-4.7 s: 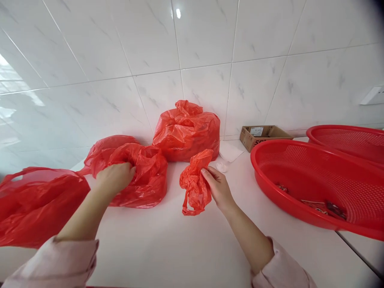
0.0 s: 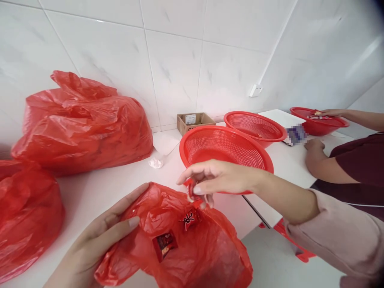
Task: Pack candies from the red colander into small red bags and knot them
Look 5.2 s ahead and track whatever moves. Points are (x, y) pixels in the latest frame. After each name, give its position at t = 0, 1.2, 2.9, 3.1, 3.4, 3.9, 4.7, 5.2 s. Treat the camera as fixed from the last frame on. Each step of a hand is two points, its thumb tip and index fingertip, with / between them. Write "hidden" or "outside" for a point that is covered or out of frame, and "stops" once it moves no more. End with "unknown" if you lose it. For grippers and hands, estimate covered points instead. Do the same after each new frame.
small red plastic bag: hidden (169, 252) outside hidden hidden outside outside (116, 247)
handful of red wrapped candies: (192, 204) (166, 233) (166, 233) hidden hidden hidden hidden hidden
right hand: (195, 184)/(181, 179) (205, 171)/(203, 163) (229, 224)/(221, 225) (221, 142)/(203, 129) unknown

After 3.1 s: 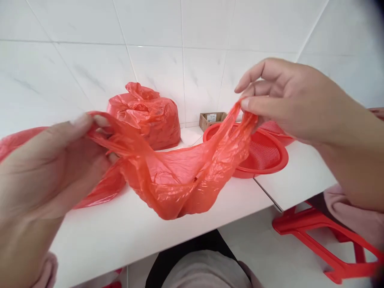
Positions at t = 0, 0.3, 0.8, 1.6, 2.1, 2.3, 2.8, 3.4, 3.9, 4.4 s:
small red plastic bag: (177, 178) (179, 179) (174, 191) (177, 190) (174, 177) (178, 174) (180, 201) (181, 214) (183, 204) (171, 221)
left hand: (92, 113)/(115, 120) (136, 124)/(159, 118) (173, 131)/(182, 154) (163, 163)/(170, 161) (140, 179)/(148, 182) (152, 176)/(163, 176) (166, 194)/(173, 186) (168, 206)/(178, 194) (137, 204)/(136, 223) (175, 194)/(183, 195)
right hand: (239, 112)/(230, 105) (207, 118)/(197, 95) (176, 139)/(162, 129) (173, 155)/(163, 151) (205, 148)/(201, 155) (198, 144)/(194, 150) (193, 167)/(189, 169) (184, 190)/(182, 194) (205, 173)/(211, 181) (168, 179)/(177, 186)

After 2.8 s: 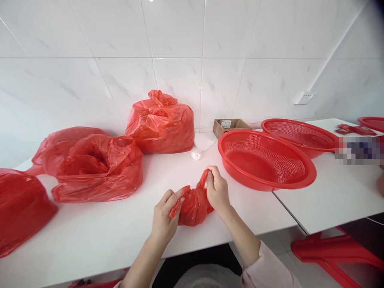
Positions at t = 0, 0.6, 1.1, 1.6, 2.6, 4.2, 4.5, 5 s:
small red plastic bag: (194, 206) (193, 220) (198, 210) (188, 226) (187, 203) hidden hidden hidden
left hand: (181, 198)/(188, 191) (181, 211)/(191, 199) (155, 204)/(152, 223) (192, 200)/(199, 201) (188, 195)/(185, 189) unknown
right hand: (209, 173)/(204, 175) (198, 195)/(195, 199) (222, 180)/(228, 190) (187, 183)/(195, 191) (196, 192)/(190, 183) (193, 211)/(192, 208) (193, 213)/(194, 212) (191, 215)/(191, 214)

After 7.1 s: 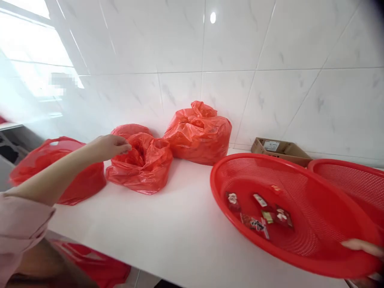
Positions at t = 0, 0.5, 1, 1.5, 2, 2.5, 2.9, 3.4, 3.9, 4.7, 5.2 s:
small red plastic bag: hidden hidden (176, 158) (210, 224) (203, 210) (211, 242) (213, 230) (228, 232) (244, 256) (248, 249) (249, 244)
red and gold wrapped candies: (277, 217) (277, 217) (277, 217) (277, 217) (277, 217) (277, 217) (277, 217) (277, 217) (276, 201) (275, 191) (274, 193)
left hand: (133, 147)/(129, 154) (137, 155)/(138, 162) (163, 147)/(161, 159) (164, 182)/(164, 188) (184, 194)/(187, 184) (201, 219)/(206, 221) (183, 215)/(180, 220) (202, 215)/(207, 205) (208, 212)/(215, 206) (212, 203)/(215, 198) (214, 198)/(218, 196)

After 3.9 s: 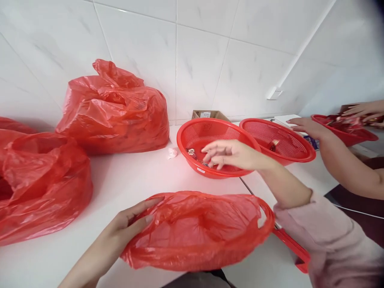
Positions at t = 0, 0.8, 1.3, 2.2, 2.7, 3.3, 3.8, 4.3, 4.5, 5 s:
small red plastic bag: (198, 230) (200, 222) (200, 218) (188, 214) (188, 212) (188, 205) (189, 206) (187, 210) (185, 206) (185, 208)
red and gold wrapped candies: (212, 167) (213, 157) (212, 158) (180, 204) stops
red candy packets with white labels: (205, 158) (205, 158) (205, 158) (205, 158) (207, 150) (209, 145) (205, 151) (180, 190) (180, 197) (180, 197)
left hand: (154, 212)/(164, 197) (157, 199)/(162, 189) (157, 194)/(164, 186) (156, 196)/(155, 181) (151, 197)/(147, 181) (151, 192)/(147, 180) (151, 192)/(148, 181) (151, 190)/(146, 177) (148, 189)/(141, 176) (147, 190)/(141, 178)
right hand: (213, 160)/(201, 154) (216, 160)/(215, 159) (223, 161)/(218, 159) (190, 208)/(191, 200) (205, 167)/(192, 148) (210, 149)/(209, 145) (209, 158)/(207, 153) (185, 194)/(184, 186) (192, 193)/(177, 181) (193, 161)/(188, 153)

